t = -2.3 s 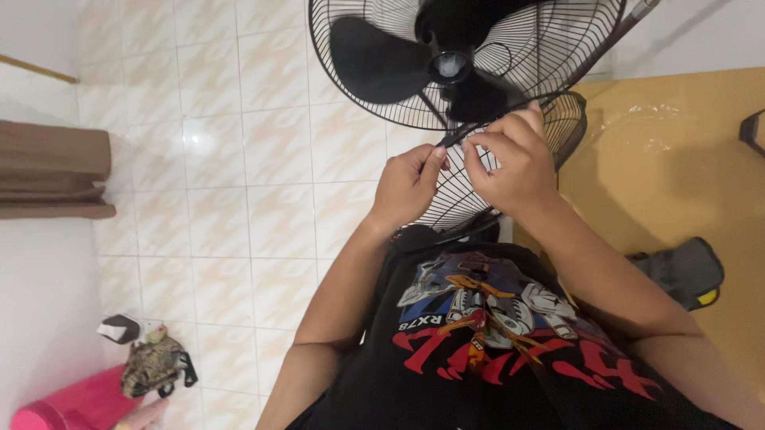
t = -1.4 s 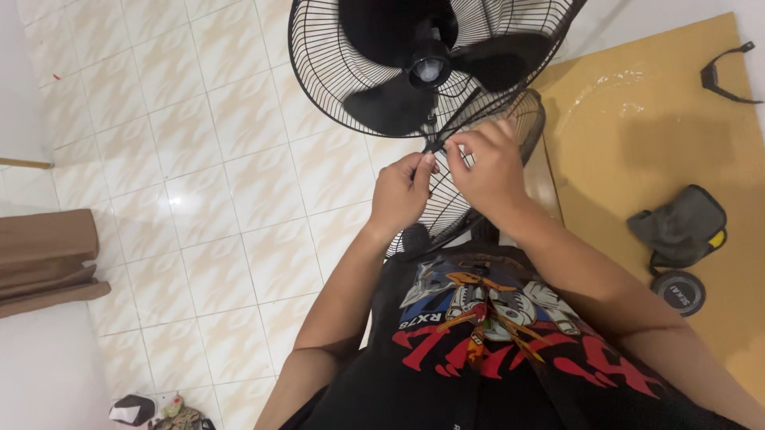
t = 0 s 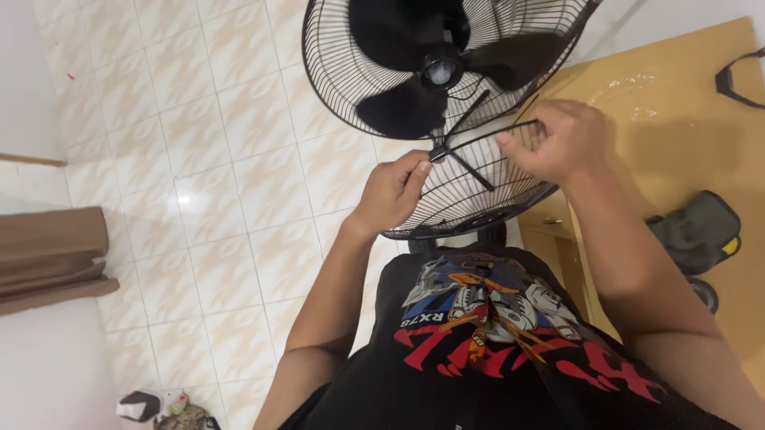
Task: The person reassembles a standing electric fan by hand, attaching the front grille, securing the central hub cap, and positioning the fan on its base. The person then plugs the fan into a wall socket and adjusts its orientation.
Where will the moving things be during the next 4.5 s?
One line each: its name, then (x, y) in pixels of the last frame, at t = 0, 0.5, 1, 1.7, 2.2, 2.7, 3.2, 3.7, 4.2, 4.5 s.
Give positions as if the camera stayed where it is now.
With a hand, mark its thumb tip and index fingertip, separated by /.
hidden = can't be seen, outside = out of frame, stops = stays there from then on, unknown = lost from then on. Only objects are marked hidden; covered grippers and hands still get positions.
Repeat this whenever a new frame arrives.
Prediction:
black wire front fan grille: (476, 182) (496, 179) (468, 153) (487, 202) (471, 202) (471, 205) (474, 203) (475, 191) stops
left hand: (426, 166)/(430, 168) (437, 162)/(429, 177) (340, 162)/(352, 189) (432, 200)/(431, 187) (453, 181)/(454, 172) (439, 183)/(441, 174) (438, 180)/(444, 173) (443, 168)/(450, 161) (446, 166)/(461, 161) (444, 165)/(456, 158)
right hand: (495, 135)/(529, 128) (463, 157)/(509, 158) (529, 103)/(573, 59) (493, 170)/(528, 174) (465, 175)/(473, 172) (453, 178)/(457, 175) (457, 176)/(460, 174) (463, 156)/(468, 155) (453, 169)/(457, 166) (460, 160)/(465, 161)

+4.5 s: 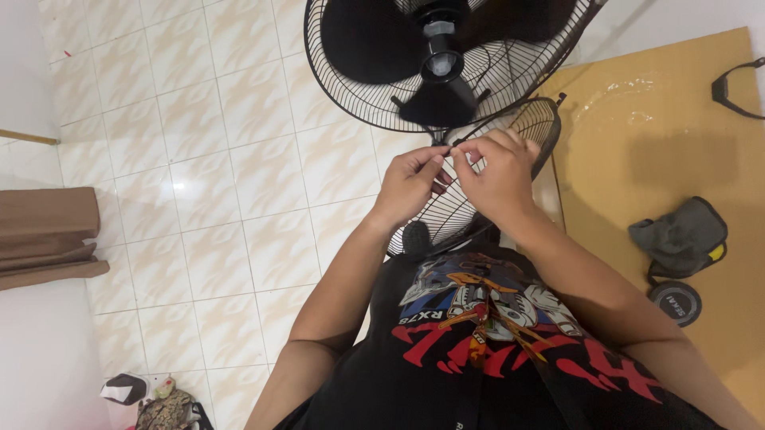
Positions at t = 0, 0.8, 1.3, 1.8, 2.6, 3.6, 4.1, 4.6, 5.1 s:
black wire front fan grille: (469, 185) (477, 179) (476, 172) (485, 172) (469, 162) (484, 176) (456, 185) (419, 201) (395, 213)
left hand: (441, 157)/(453, 152) (445, 157)/(459, 151) (443, 153)/(458, 147) (448, 152)/(461, 145) (360, 161)/(373, 165) (426, 122)/(415, 154) (394, 151)/(391, 181) (366, 177)/(369, 204) (350, 196)/(356, 221)
right hand: (457, 153)/(462, 154) (457, 155)/(464, 154) (456, 146)/(465, 148) (460, 132)/(474, 145) (592, 92)/(584, 95) (464, 110)/(464, 96) (427, 134)/(418, 122) (401, 161)/(380, 168) (368, 191)/(364, 178)

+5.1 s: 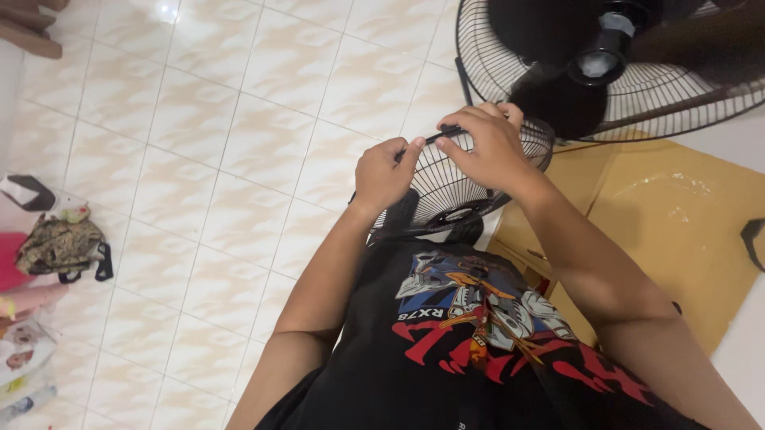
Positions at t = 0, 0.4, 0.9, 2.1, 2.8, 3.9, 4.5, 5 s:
black wire front fan grille: (454, 182) (440, 182) (458, 177) (511, 171) (523, 144) (521, 139) (509, 135) (542, 125)
left hand: (422, 140)/(408, 168) (402, 145)/(392, 172) (404, 150)/(399, 178) (417, 145)/(410, 180) (404, 106)/(406, 141) (385, 90)/(383, 122) (388, 64)/(386, 99) (382, 70)/(393, 102)
right hand: (442, 146)/(445, 130) (434, 141)/(448, 118) (436, 134)/(442, 135) (476, 149)/(476, 133) (585, 164)/(604, 155) (648, 179)/(667, 169) (613, 193)/(620, 189) (681, 185)/(662, 186)

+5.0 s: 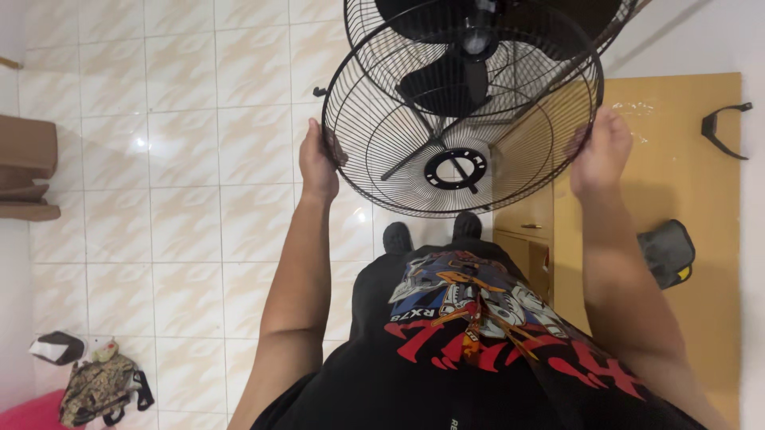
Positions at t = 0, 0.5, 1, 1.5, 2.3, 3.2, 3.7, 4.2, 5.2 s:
black wire front fan grille: (460, 110) (472, 97) (475, 96) (414, 63) (467, 71) (487, 83) (501, 132) (394, 153) (447, 136)
left hand: (308, 119)/(328, 141) (306, 78)/(334, 96) (320, 68)/(333, 70) (262, 96)/(287, 121) (296, 111)/(321, 134) (320, 95)/(347, 103) (385, 92)/(389, 99) (447, 137)/(440, 136) (346, 113)/(350, 118)
right hand: (605, 112)/(591, 119) (653, 51)/(625, 76) (651, 47)/(634, 38) (602, 125)/(551, 128) (593, 133)/(568, 118) (583, 146)/(568, 144) (580, 144)/(564, 157) (481, 146)/(481, 123) (577, 105)/(603, 75)

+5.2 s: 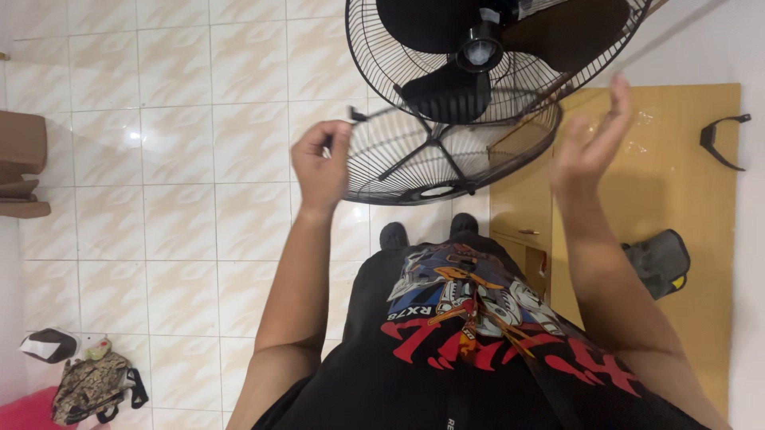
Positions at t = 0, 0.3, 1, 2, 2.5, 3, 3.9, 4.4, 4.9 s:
black wire front fan grille: (448, 148) (468, 108) (433, 90) (480, 159) (471, 154) (485, 66) (500, 22) (504, 17) (506, 15)
left hand: (346, 123)/(349, 128) (298, 114)/(312, 122) (316, 156)/(346, 153) (427, 140)/(412, 102) (380, 118)/(374, 145) outside/(372, 25) outside outside outside
right hand: (580, 120)/(607, 90) (660, 124)/(615, 103) (594, 116)/(564, 113) (499, 88)/(515, 98) (532, 101)/(537, 89) (562, 70)/outside (591, 2)/outside (591, 12)/outside (592, 9)/outside

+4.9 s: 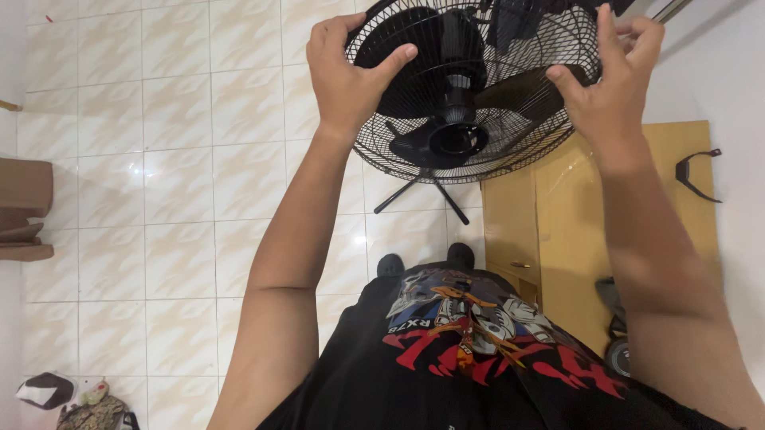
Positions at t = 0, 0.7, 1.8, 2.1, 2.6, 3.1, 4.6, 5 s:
black wire front fan grille: (471, 86) (477, 83) (460, 84) (470, 81) (473, 75) (468, 77) (432, 65) (432, 79)
right hand: (549, 77)/(605, 11) (555, 81)/(605, 20) (563, 89)/(641, 53) (560, 107)/(607, 76) (560, 98)/(607, 56) (559, 96)/(591, 57) (572, 74)/(579, 59) (574, 85)/(570, 86)

